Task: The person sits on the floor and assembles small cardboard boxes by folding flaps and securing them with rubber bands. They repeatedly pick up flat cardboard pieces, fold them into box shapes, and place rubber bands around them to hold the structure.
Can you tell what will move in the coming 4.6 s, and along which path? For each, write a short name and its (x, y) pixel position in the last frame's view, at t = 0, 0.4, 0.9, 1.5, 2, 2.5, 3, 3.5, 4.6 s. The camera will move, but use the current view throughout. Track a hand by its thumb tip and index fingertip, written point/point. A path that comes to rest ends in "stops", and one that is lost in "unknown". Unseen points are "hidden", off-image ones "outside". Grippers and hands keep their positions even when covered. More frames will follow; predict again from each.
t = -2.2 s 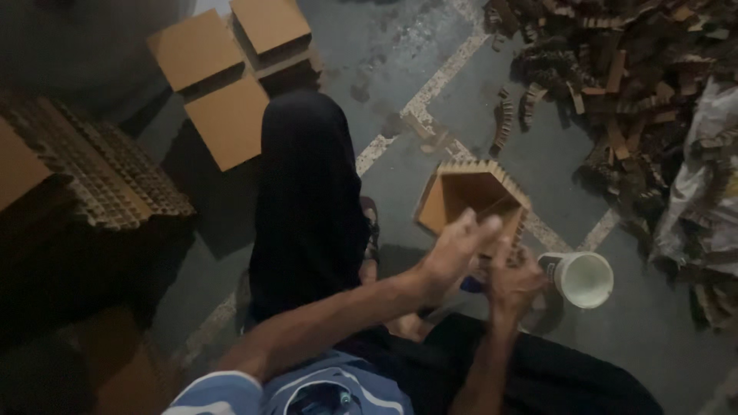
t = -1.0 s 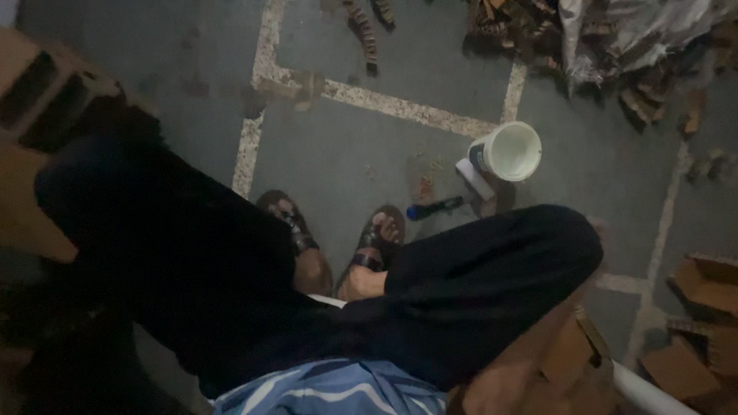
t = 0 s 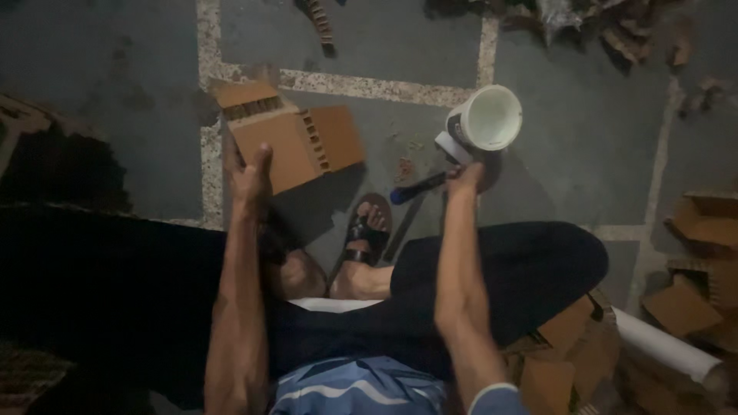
L-shaped three-panel cardboard piece: (286, 138) (293, 143) (304, 134) (297, 146) (298, 147) (311, 137) (321, 119) (324, 120) (331, 119)
white foam glue applicator: (453, 149) (451, 148) (447, 144) (519, 98) (511, 112) (477, 146) (337, 161) (332, 130) (337, 124)
left hand: (269, 140)/(239, 113) (277, 156)/(258, 143) (280, 142)/(257, 120) (274, 150)/(259, 136) (277, 150)/(257, 135) (281, 143)/(275, 127) (290, 141)/(289, 133) (291, 141)/(299, 125) (304, 144)/(308, 122)
right hand: (479, 154)/(466, 153) (472, 144)/(470, 147) (462, 152)/(461, 151) (512, 104)/(528, 101) (510, 113)/(520, 112) (500, 130)/(490, 134) (361, 161)/(389, 148) (370, 121)/(401, 112) (386, 111)/(392, 112)

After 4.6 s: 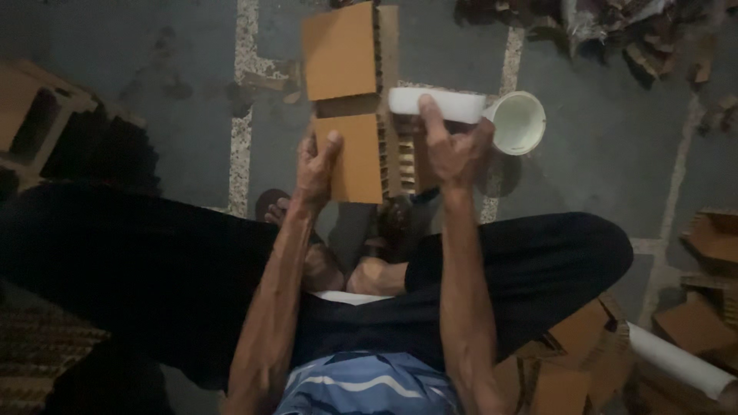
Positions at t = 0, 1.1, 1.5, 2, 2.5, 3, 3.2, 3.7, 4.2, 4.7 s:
L-shaped three-panel cardboard piece: (355, 113) (336, 143) (342, 150) (358, 148) (363, 161) (370, 166) (362, 165) (376, 174) (374, 171) (370, 162)
white foam glue applicator: (436, 105) (543, 124) (533, 148) (417, 158) (432, 111) (447, 95) (431, 149) (457, 112) (444, 183) (434, 188)
left hand: (338, 134)/(342, 113) (297, 117)/(292, 120) (311, 117)/(307, 110) (337, 126)/(332, 112) (342, 142)/(338, 119) (347, 144)/(347, 121) (339, 143)/(340, 120) (355, 150)/(355, 124) (354, 145)/(356, 119) (344, 143)/(350, 117)
right hand: (425, 106)/(429, 107) (538, 123)/(551, 128) (539, 138)/(534, 142) (402, 162)/(417, 148) (413, 115)/(460, 102) (429, 98)/(448, 95) (415, 153)/(430, 142) (441, 110)/(454, 95) (429, 179)/(442, 167) (411, 192)/(419, 182)

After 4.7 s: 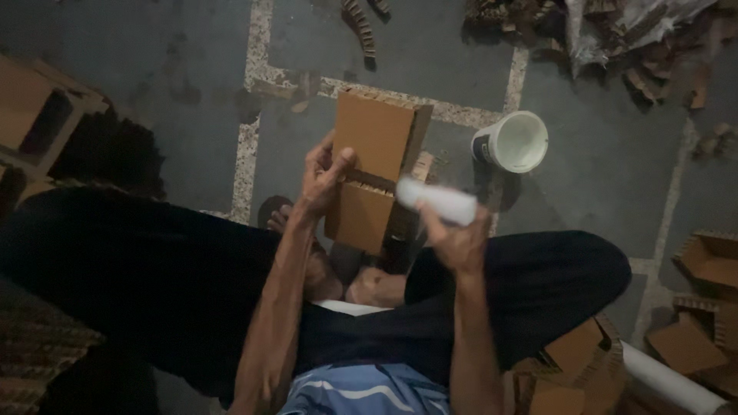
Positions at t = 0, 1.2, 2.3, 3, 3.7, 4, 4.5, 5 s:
L-shaped three-panel cardboard piece: (374, 173) (361, 127) (369, 132) (371, 131) (366, 131) (367, 138) (385, 133) (379, 130)
white foam glue applicator: (436, 201) (537, 156) (427, 166) (448, 125) (549, 144) (546, 147) (472, 158) (388, 161)
left hand: (349, 154)/(356, 128) (341, 143)/(352, 133) (361, 156)/(368, 144) (365, 152)/(373, 138) (336, 159)/(326, 154) (326, 164)/(309, 172) (350, 164)/(328, 169) (348, 162)/(329, 163)
right hand: (413, 203)/(421, 194) (540, 149)/(540, 155) (419, 167)/(430, 163) (437, 132)/(451, 127) (541, 142)/(555, 147) (538, 145)/(553, 149) (466, 158)/(475, 161) (379, 159)/(388, 152)

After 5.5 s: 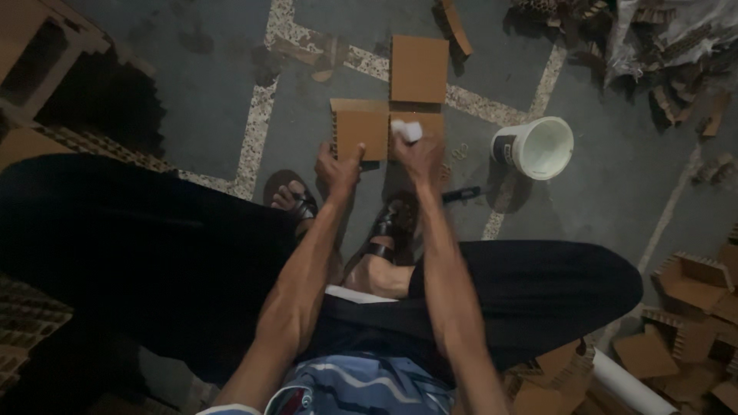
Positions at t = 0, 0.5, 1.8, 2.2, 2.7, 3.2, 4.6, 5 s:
L-shaped three-panel cardboard piece: (398, 113) (393, 142) (389, 137) (379, 108) (371, 100) (366, 100) (357, 98) (359, 96)
white foam glue applicator: (407, 130) (432, 129) (405, 114) (542, 141) (553, 147) (578, 159) (396, 95) (408, 118)
left hand: (362, 142)/(342, 145) (357, 166)/(338, 156) (355, 161)/(341, 153) (334, 82)/(337, 41) (364, 162)/(326, 132) (343, 161)/(338, 133) (341, 150)/(343, 132) (341, 150)/(343, 133)
right hand: (397, 131)/(407, 125) (422, 127)/(429, 132) (398, 119)/(410, 112) (531, 134)/(549, 142) (540, 149)/(557, 153) (566, 161)/(577, 164) (387, 95)/(399, 92) (398, 121)/(406, 119)

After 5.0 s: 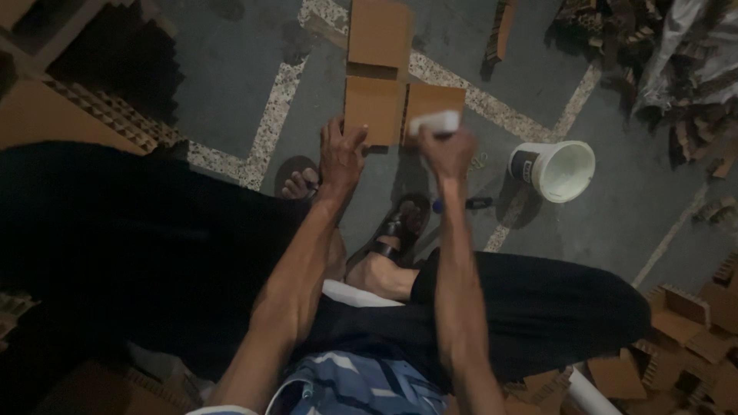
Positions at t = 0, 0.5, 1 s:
L-shaped three-panel cardboard piece: (387, 92) (391, 89) (392, 1)
white foam glue applicator: (435, 123) (420, 146) (464, 172)
left hand: (360, 144)/(366, 127) (364, 142)/(366, 124) (359, 75)/(340, 27)
right hand: (424, 125)/(431, 124) (413, 153)/(427, 143) (455, 169)/(462, 171)

